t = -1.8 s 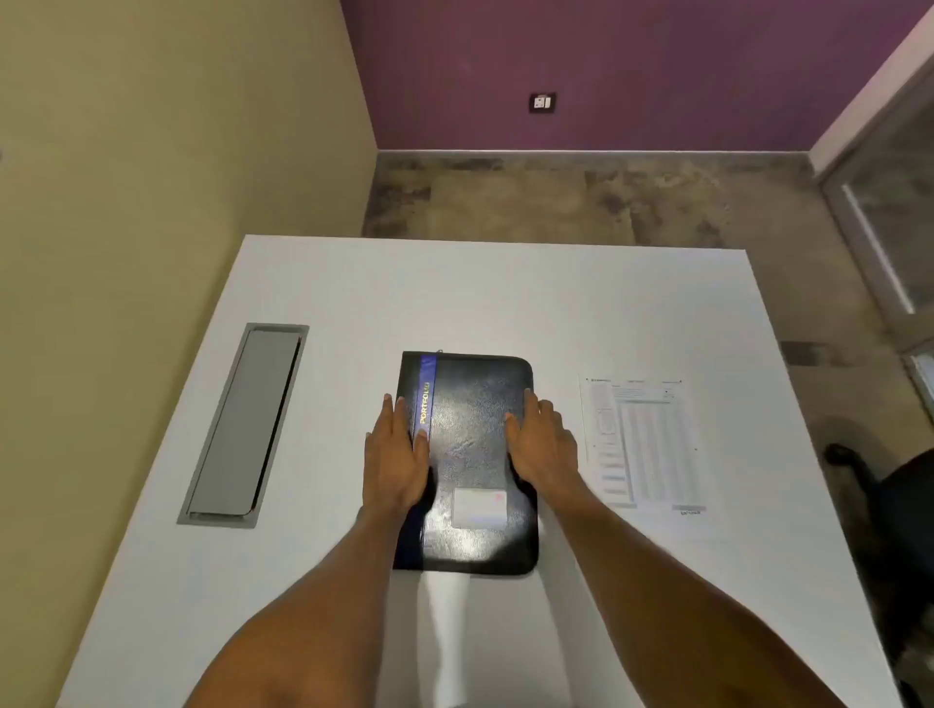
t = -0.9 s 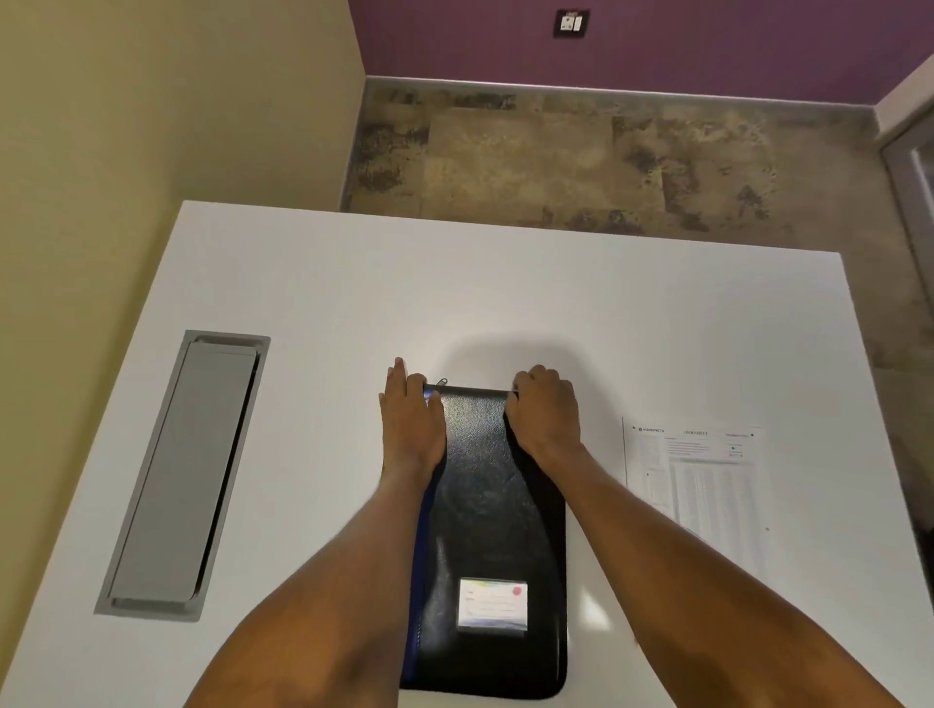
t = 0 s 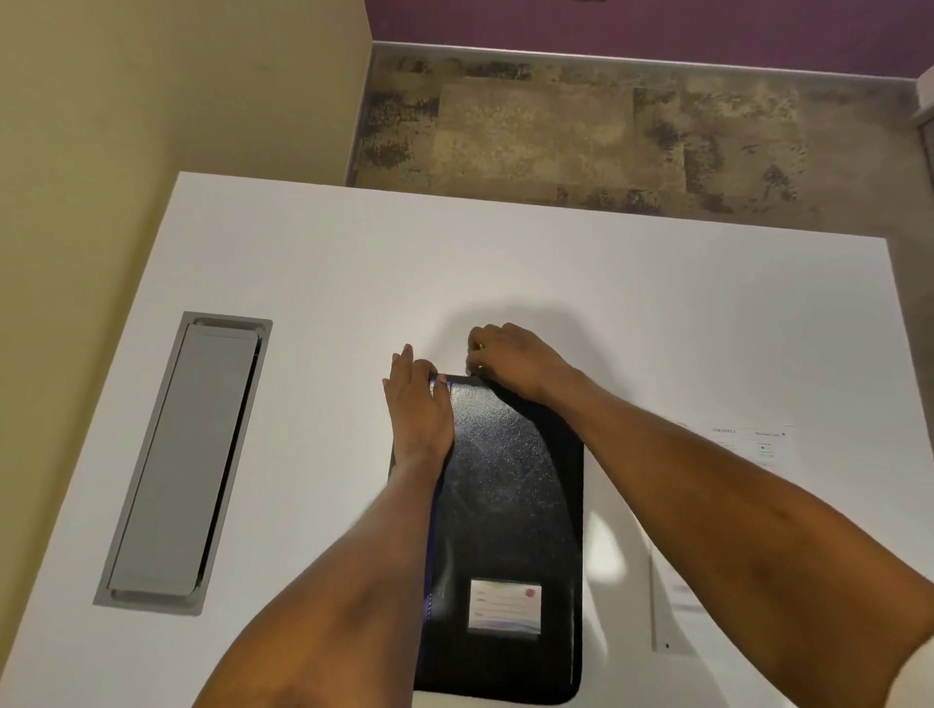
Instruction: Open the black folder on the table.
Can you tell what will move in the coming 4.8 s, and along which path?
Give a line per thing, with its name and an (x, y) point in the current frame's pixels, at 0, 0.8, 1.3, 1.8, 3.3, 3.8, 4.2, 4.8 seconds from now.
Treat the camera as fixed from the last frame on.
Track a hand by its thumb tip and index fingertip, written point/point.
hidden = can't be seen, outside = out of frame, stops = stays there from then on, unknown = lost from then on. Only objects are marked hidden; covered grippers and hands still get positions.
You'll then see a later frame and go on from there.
black zip portfolio folder: (487, 531) (496, 541) (488, 542) (488, 541) (490, 540) (491, 545) (493, 550) (502, 552)
left hand: (435, 378)/(440, 382) (448, 383)/(458, 387) (433, 385)/(441, 383) (586, 395)/(581, 402) (591, 433)/(582, 400) outside/(598, 614) outside/(576, 617) outside/(596, 620)
right hand: (481, 374)/(478, 377) (585, 403)/(576, 402) (601, 422)/(598, 423) (600, 425)/(596, 434) (595, 648)/(588, 646) (604, 642)/(597, 648) (606, 654)/(600, 665) outside

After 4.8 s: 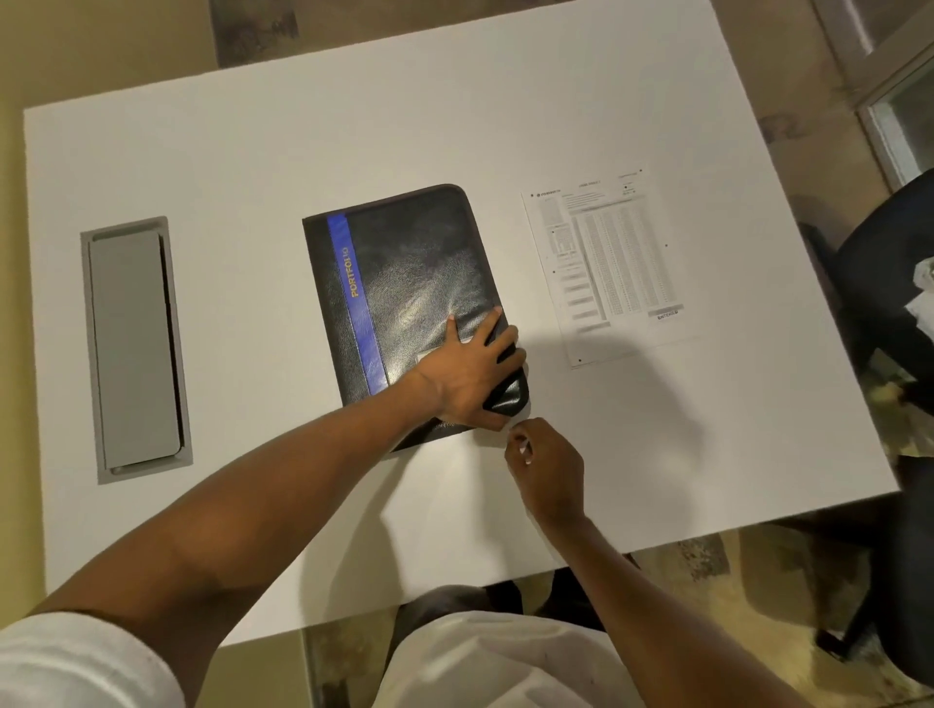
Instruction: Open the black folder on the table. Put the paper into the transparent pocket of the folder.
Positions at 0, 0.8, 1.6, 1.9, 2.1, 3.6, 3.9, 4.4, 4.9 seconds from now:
black zip portfolio folder: (414, 315) (419, 314) (398, 321) (354, 343) (331, 349) (322, 354) stops
left hand: (512, 424)/(514, 354) (505, 424)/(515, 356) (439, 417)/(419, 369) (240, 422)/(252, 396) (154, 429)/(148, 398) (287, 397)/(249, 377) (452, 324)/(415, 292) (577, 265)/(556, 251) (586, 262)/(544, 257)
right hand: (509, 437)/(512, 438) (389, 482)/(392, 483) (455, 435)/(457, 386) (465, 439)/(461, 390) (469, 432)/(461, 388) (502, 379)/(490, 334) (572, 302)/(576, 252) (664, 246)/(677, 217) (662, 244)/(679, 223)

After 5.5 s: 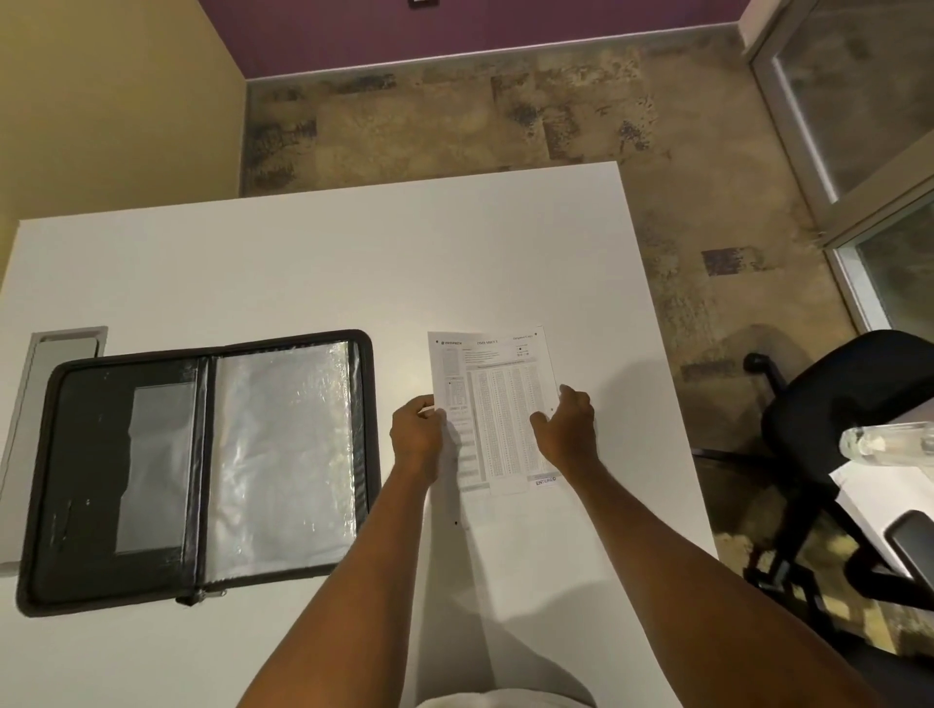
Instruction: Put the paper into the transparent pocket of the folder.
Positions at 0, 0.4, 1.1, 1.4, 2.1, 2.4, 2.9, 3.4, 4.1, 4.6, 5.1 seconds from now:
printed white paper sheets: (499, 423) (485, 428) (471, 424) (469, 423) (476, 420) (476, 412) (472, 408) (358, 421) (331, 379) (336, 364) (340, 346)
left hand: (439, 421)/(449, 410) (417, 421)/(420, 404) (427, 427)/(428, 400) (430, 428)/(420, 400) (438, 429)/(427, 404) (438, 424)/(428, 399) (433, 423)/(428, 403) (320, 432)/(327, 408) (216, 366)/(224, 360) (222, 363)/(227, 358) (225, 366)/(229, 366)
right hand: (539, 416)/(563, 393) (530, 406)/(527, 383) (517, 423)/(510, 404) (509, 428)/(511, 415) (505, 431)/(515, 414) (503, 430)/(514, 410) (495, 430)/(503, 402) (382, 420)/(381, 401) (341, 376)/(348, 370) (348, 360)/(352, 356) (349, 347)/(351, 339)

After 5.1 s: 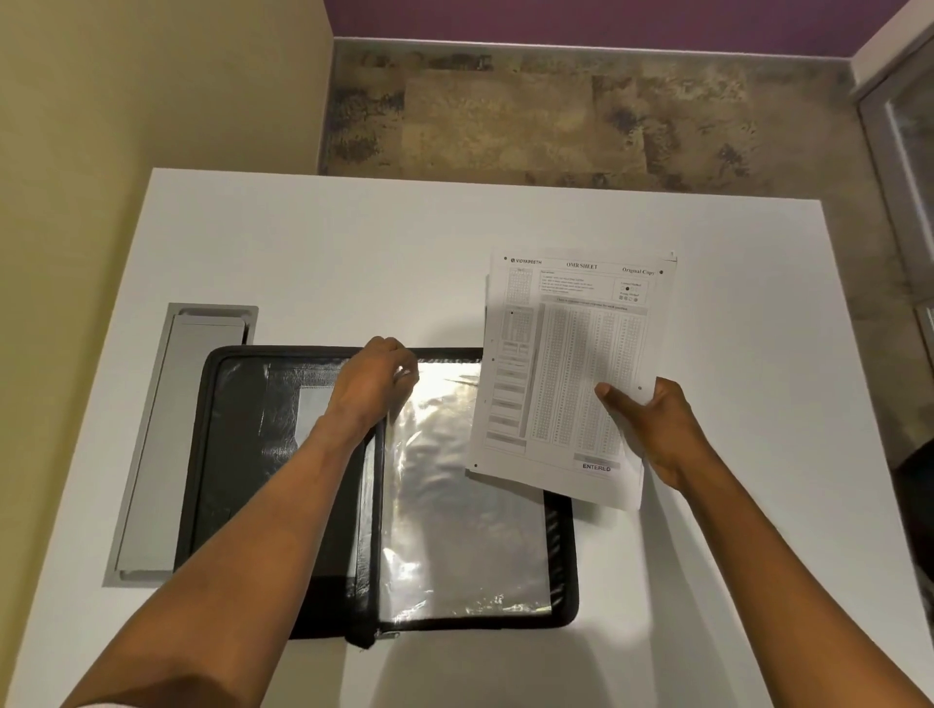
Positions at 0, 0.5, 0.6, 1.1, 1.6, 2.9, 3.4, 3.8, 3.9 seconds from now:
printed white paper sheets: (571, 377) (579, 375) (589, 366) (554, 241) (453, 231) (440, 275) (440, 287) stops
left hand: (411, 375)/(413, 375) (415, 368)/(414, 381) (413, 370)/(416, 381) (436, 381)/(437, 378) (439, 383)/(439, 376) (515, 383)/(521, 388) (525, 383)/(532, 379) (531, 427)/(531, 404) (532, 423)/(532, 401)
right hand: (602, 385)/(599, 374) (611, 383)/(611, 369) (617, 377)/(618, 362) (590, 262)/(594, 246) (497, 240)/(496, 230) (464, 276)/(460, 267) (460, 283)/(459, 278) stops

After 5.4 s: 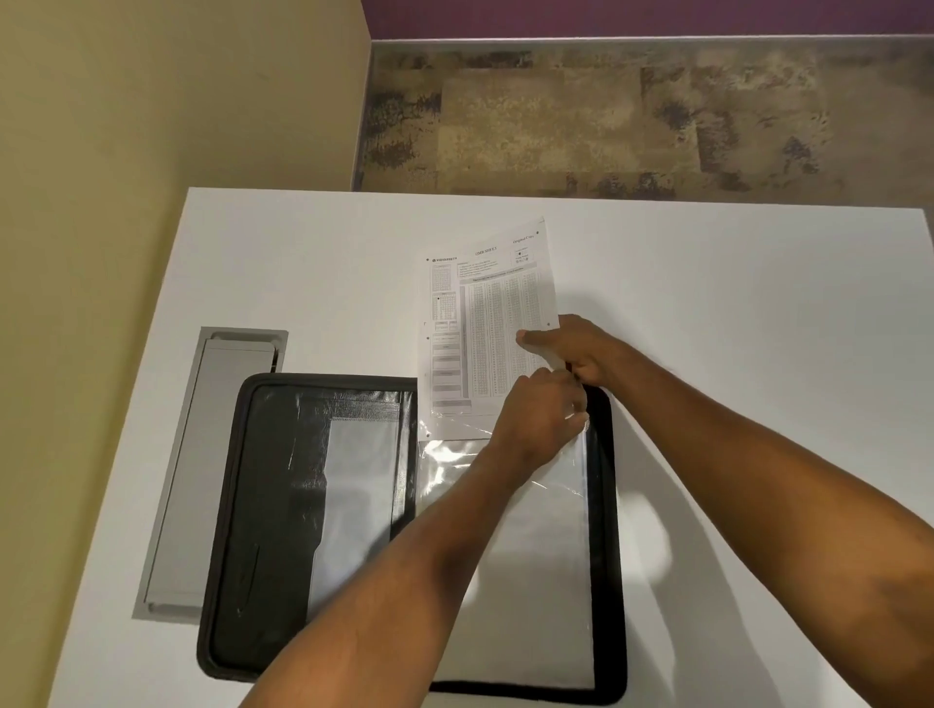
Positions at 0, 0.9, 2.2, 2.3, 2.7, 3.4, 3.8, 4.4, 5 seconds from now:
printed white paper sheets: (490, 336) (499, 374) (502, 482) (502, 491) (503, 514) (507, 552) stops
left hand: (582, 409)/(579, 412) (576, 400)/(572, 410) (569, 395)/(578, 410) (571, 398)/(579, 410) (552, 399)/(560, 395) (482, 412)/(481, 409) (464, 394)/(458, 410) (464, 406)/(462, 409) (511, 489)/(514, 464)
right hand: (516, 333)/(518, 333) (547, 334)/(560, 346) (563, 390)/(552, 384) (568, 392)/(554, 393) (578, 409)/(567, 406) (576, 414)/(572, 419) (572, 415)/(570, 421) (572, 417)/(579, 422) (593, 417)/(588, 412)

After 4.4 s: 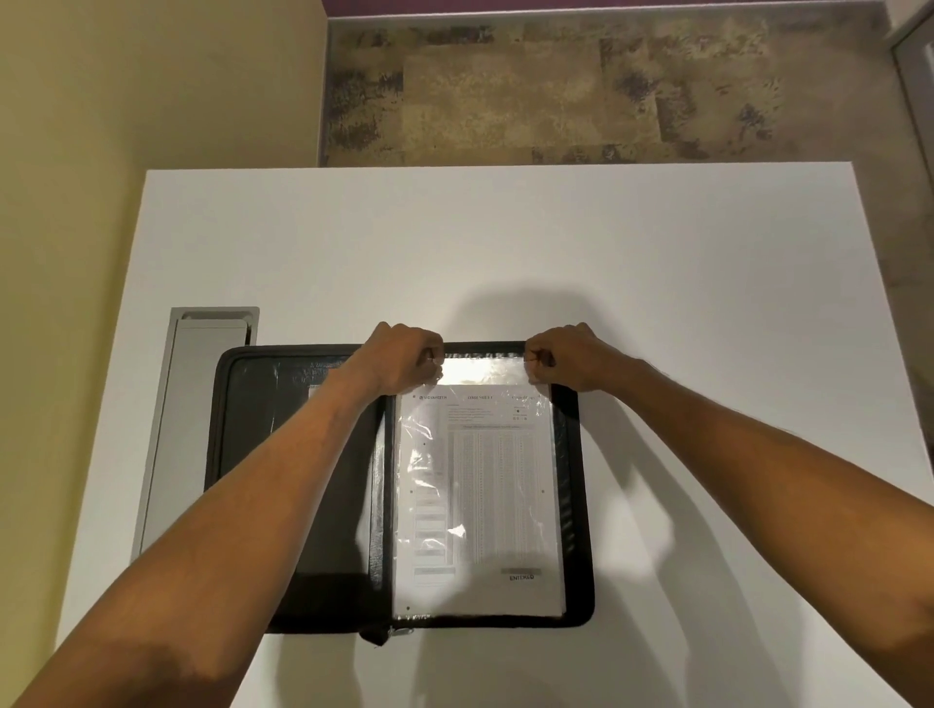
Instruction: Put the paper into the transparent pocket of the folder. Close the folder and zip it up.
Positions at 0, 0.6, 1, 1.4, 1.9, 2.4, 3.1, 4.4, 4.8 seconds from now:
black zip portfolio folder: (390, 482) (390, 482) (390, 482) (390, 482) (392, 481) (384, 509) (465, 556) (493, 477) (499, 486)
left hand: (434, 366)/(432, 369) (482, 439)/(483, 416) (493, 464)/(489, 408) (291, 442)/(248, 411) (235, 466)/(199, 457) (168, 480)/(168, 471) (378, 520)/(394, 479) (474, 574)/(474, 519) (415, 648)/(404, 591)
right hand: (535, 369)/(542, 373) (555, 369)/(550, 365) (515, 494)/(523, 447) (523, 551)/(544, 495) (527, 557)/(546, 503) (524, 561)/(549, 502) (414, 593)/(413, 509) (544, 577)/(551, 522) (476, 663)/(473, 631)

